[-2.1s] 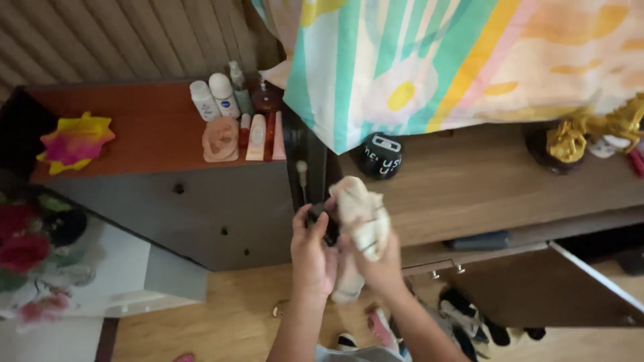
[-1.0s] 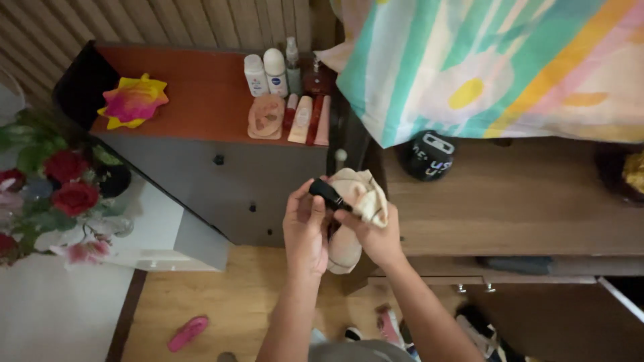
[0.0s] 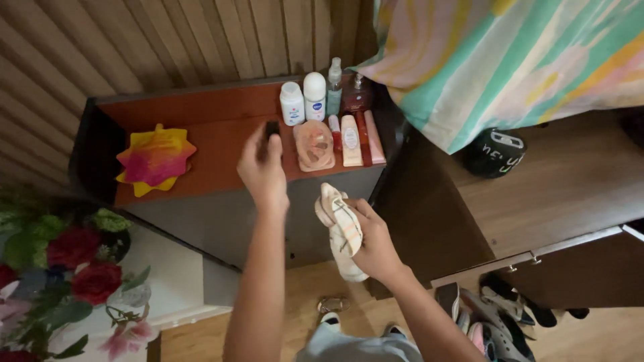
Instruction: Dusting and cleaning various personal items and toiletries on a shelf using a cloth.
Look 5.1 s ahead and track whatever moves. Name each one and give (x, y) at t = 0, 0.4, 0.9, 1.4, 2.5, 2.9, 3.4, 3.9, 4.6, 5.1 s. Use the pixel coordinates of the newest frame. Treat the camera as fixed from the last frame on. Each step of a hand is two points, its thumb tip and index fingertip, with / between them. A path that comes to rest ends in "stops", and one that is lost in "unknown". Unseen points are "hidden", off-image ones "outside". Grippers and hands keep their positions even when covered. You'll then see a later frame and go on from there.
cream checked cloth: (343, 229) (337, 226) (332, 223) (341, 219) (467, 221) (604, 217) outside outside outside outside
small black cosmetic container: (269, 139) (270, 120) (275, 112) (272, 104) stops
left hand: (277, 135)/(263, 128) (285, 123)/(271, 113) (284, 125)/(272, 115) (287, 131)/(265, 116) (442, 212)/(444, 185) (581, 217)/(614, 176) outside outside (640, 147)/outside outside
right hand: (333, 231)/(331, 209) (331, 226)/(327, 208) (323, 224)/(320, 207) (332, 220)/(332, 202) (548, 250)/(516, 247) outside/(585, 225) outside outside outside outside

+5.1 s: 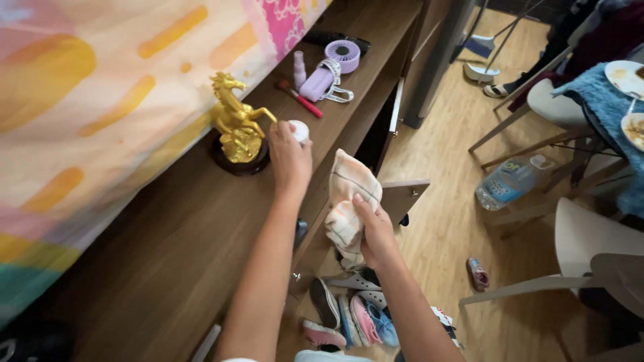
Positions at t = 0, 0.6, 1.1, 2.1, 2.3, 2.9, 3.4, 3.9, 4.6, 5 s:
cream checked cloth: (350, 199) (335, 213) outside outside outside outside outside outside outside outside
small white cream jar: (297, 133) (275, 235) (117, 359) outside outside outside outside outside outside outside
left hand: (310, 144)/(293, 130) (275, 219)/(287, 214) (156, 330)/(201, 298) outside outside outside outside outside outside outside
right hand: (356, 196)/(352, 194) (333, 214)/(348, 191) outside outside outside outside outside outside outside outside

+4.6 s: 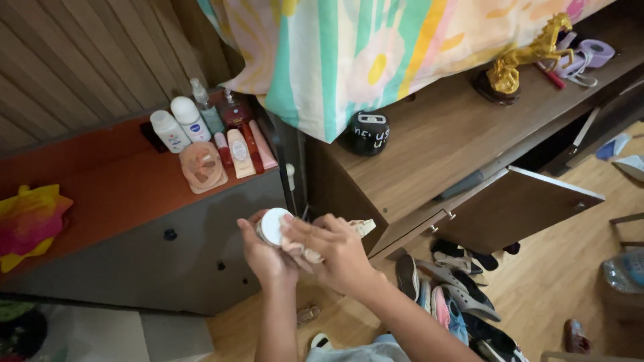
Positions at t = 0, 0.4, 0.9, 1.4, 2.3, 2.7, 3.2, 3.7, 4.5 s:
cream checked cloth: (317, 244) (320, 247) (324, 248) (333, 243) (300, 237) (304, 243) (324, 239) (292, 234) (279, 245)
small white cream jar: (274, 227) (280, 232) (292, 236) (301, 234) (268, 225) (275, 231) (216, 238) (230, 245) (254, 238)
left hand: (240, 214)/(267, 209) (254, 213)/(276, 210) (282, 210)/(303, 218) (299, 229)/(300, 196) (250, 227)/(268, 211) (257, 232)/(277, 222) (190, 243)/(211, 224) (206, 250)/(227, 228) (233, 239)/(258, 221)
right hand: (291, 249)/(285, 231) (296, 247)/(296, 235) (297, 263)/(289, 230) (317, 233)/(312, 222) (286, 244)/(281, 209) (293, 255)/(284, 219) (317, 235)/(311, 219) (287, 230)/(285, 203) (281, 261)/(261, 218)

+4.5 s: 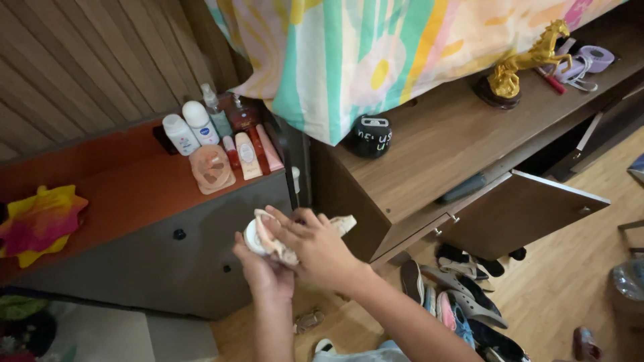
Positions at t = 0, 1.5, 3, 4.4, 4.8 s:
cream checked cloth: (282, 242) (319, 232) (289, 254) (249, 194) (250, 200)
small black cosmetic container: (163, 139) (163, 139) (163, 139) (164, 149) (138, 153)
small white cream jar: (258, 237) (244, 239) (204, 208) (189, 178) (191, 172)
left hand: (237, 238)/(261, 221) (229, 244)/(234, 234) (219, 201)/(183, 198) (180, 154)/(168, 143) (156, 161)/(143, 150)
right hand: (284, 257)/(265, 216) (313, 216)/(312, 202) (279, 255)/(270, 232) (193, 218)/(188, 179) (199, 207)/(189, 173)

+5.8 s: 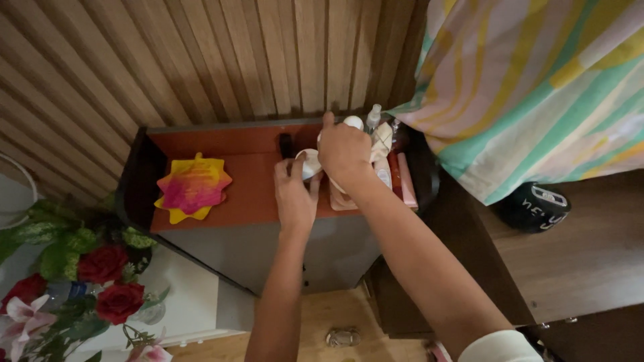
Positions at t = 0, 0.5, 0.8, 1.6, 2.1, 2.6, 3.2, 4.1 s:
cream checked cloth: (378, 146) (355, 159) (357, 158) (371, 152) (383, 198) (384, 238) (381, 244) (386, 256)
small black cosmetic container: (286, 145) (286, 145) (286, 145) (286, 145) (286, 145) (297, 146) (299, 142) (303, 149)
small white cream jar: (308, 163) (313, 158) (313, 152) (320, 157) (323, 150) stops
white baby powder bottle: (323, 138) (328, 124) (323, 122) stops
left hand: (316, 176)/(304, 156) (325, 171)/(303, 151) (320, 162)/(305, 146) (317, 154)/(310, 141) (321, 157)/(270, 134) (315, 170)/(284, 139) (311, 160)/(285, 138) (313, 162)/(293, 143)
right hand: (327, 143)/(336, 121) (332, 120)/(353, 116) (324, 123)/(344, 114) (325, 127)/(344, 136) (369, 163)/(376, 143) (369, 207)/(371, 190) (367, 215)/(370, 201) (381, 223)/(385, 228)

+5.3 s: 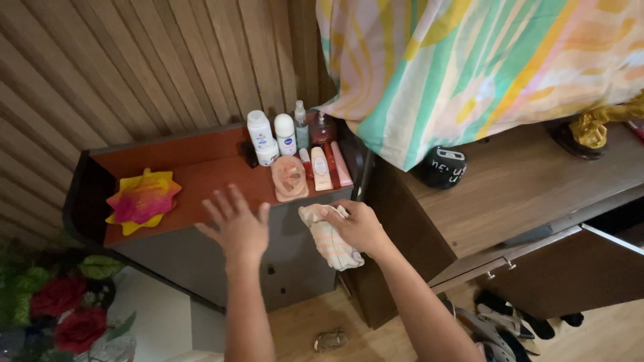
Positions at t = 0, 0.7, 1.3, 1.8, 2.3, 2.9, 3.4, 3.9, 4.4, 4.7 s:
cream checked cloth: (330, 237) (325, 243) (327, 244) (333, 227) (399, 191) (531, 196) (532, 183) (563, 172) (599, 220) (623, 220)
left hand: (264, 203)/(232, 189) (264, 169)/(229, 153) (264, 169)/(241, 155) (266, 183)/(236, 172) (401, 201)/(379, 171) (529, 200)/(517, 185) (519, 176)/(527, 176) (545, 180)/(552, 178) (609, 175)/(620, 175) (601, 169)/(621, 153)
right hand: (324, 213)/(326, 214) (319, 220)/(320, 217) (320, 220)/(320, 217) (333, 198)/(335, 211) (407, 187)/(405, 181) (524, 207)/(535, 193) (526, 197)/(527, 189) (564, 187)/(560, 168) (617, 200)/(624, 192) outside

